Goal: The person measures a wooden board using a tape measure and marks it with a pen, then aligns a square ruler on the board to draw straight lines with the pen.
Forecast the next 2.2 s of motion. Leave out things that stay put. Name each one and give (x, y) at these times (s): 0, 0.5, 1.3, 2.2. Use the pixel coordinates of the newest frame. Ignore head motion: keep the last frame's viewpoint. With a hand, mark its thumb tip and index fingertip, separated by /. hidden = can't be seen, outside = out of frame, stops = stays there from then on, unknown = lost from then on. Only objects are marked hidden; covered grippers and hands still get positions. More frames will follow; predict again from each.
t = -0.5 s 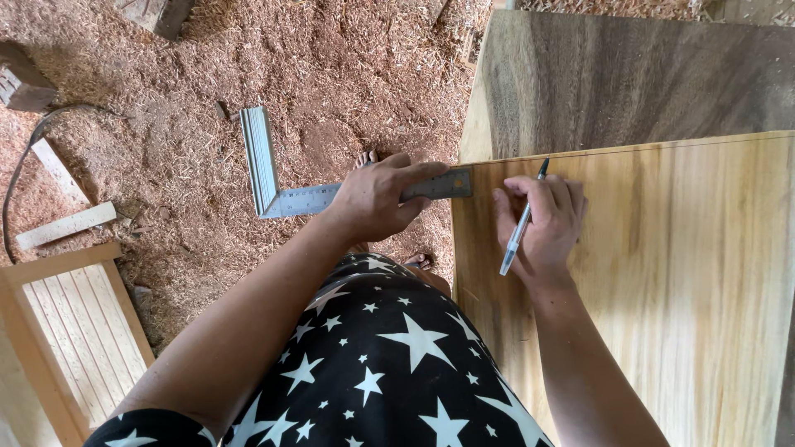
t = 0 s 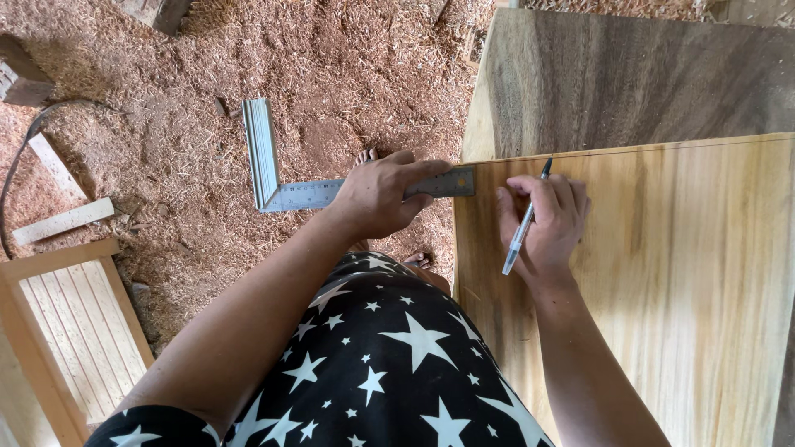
ballpoint pen: (527, 217) (528, 218) (528, 217) (546, 239)
right hand: (502, 187)/(512, 185) (505, 187)/(513, 185) (503, 187)/(513, 184) (529, 195)/(533, 183)

